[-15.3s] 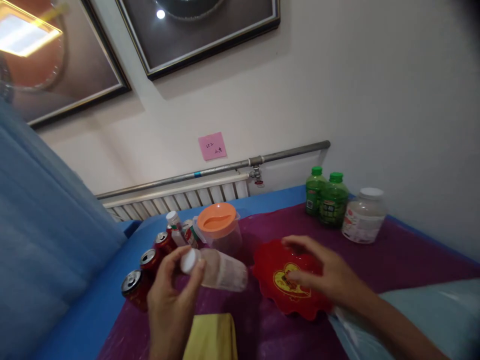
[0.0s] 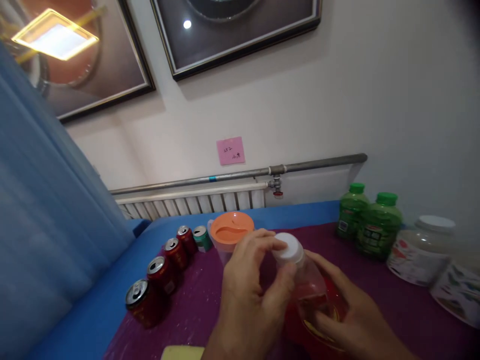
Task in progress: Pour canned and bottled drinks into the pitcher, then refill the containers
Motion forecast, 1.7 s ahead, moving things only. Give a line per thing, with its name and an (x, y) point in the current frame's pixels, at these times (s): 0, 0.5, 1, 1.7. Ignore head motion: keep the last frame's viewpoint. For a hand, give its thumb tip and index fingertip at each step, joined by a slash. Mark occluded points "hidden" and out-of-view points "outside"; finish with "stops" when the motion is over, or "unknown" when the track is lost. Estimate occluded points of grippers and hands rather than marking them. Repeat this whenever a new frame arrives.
slim clear bottle with red label: (309, 285) (313, 271) (314, 259) (313, 253)
small white bottle cap: (287, 247) (274, 264) (266, 345) (267, 341)
left hand: (284, 264)/(286, 249) (273, 268)/(271, 245) (254, 344)/(253, 320) unknown
right hand: (304, 293)/(301, 253) (318, 285)/(315, 246) (319, 280)/(320, 238) (316, 279)/(318, 238)

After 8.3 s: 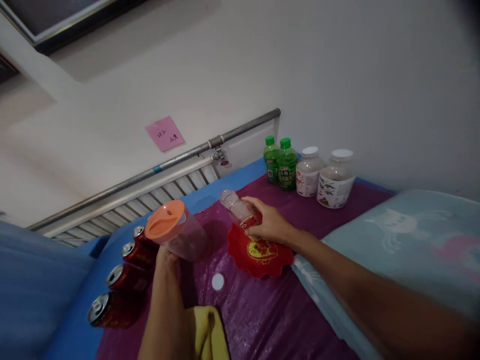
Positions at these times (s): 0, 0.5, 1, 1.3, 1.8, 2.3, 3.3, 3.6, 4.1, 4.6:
slim clear bottle with red label: (241, 211) (243, 206) (239, 211) (238, 216) (241, 215) (237, 216) (269, 185) (272, 186) (262, 178) (262, 178)
small white bottle cap: (217, 282) (217, 282) (218, 242) (218, 208) (219, 207) (216, 208) (263, 164) (267, 164) (256, 156) (256, 156)
right hand: (247, 230)/(240, 199) (247, 226)/(242, 194) (248, 229)/(239, 198) (249, 231)/(236, 202) (252, 229)/(236, 200) (250, 229)/(236, 202) (267, 197)/(274, 172) (276, 191)/(281, 171) (282, 211)/(271, 205) (272, 206)/(267, 197)

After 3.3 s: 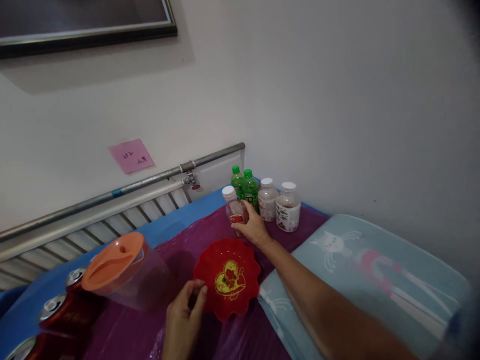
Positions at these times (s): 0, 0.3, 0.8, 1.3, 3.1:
red soda can with dark top: (31, 351) (31, 351) hidden hidden outside
left hand: (206, 285)/(205, 286) (213, 293)/(214, 295) (213, 297)/(216, 296) (214, 300)/(217, 297) outside
right hand: (233, 223)/(240, 198) (241, 217)/(246, 198) (247, 236)/(238, 230) (239, 230)/(235, 222) (232, 219)/(230, 216)

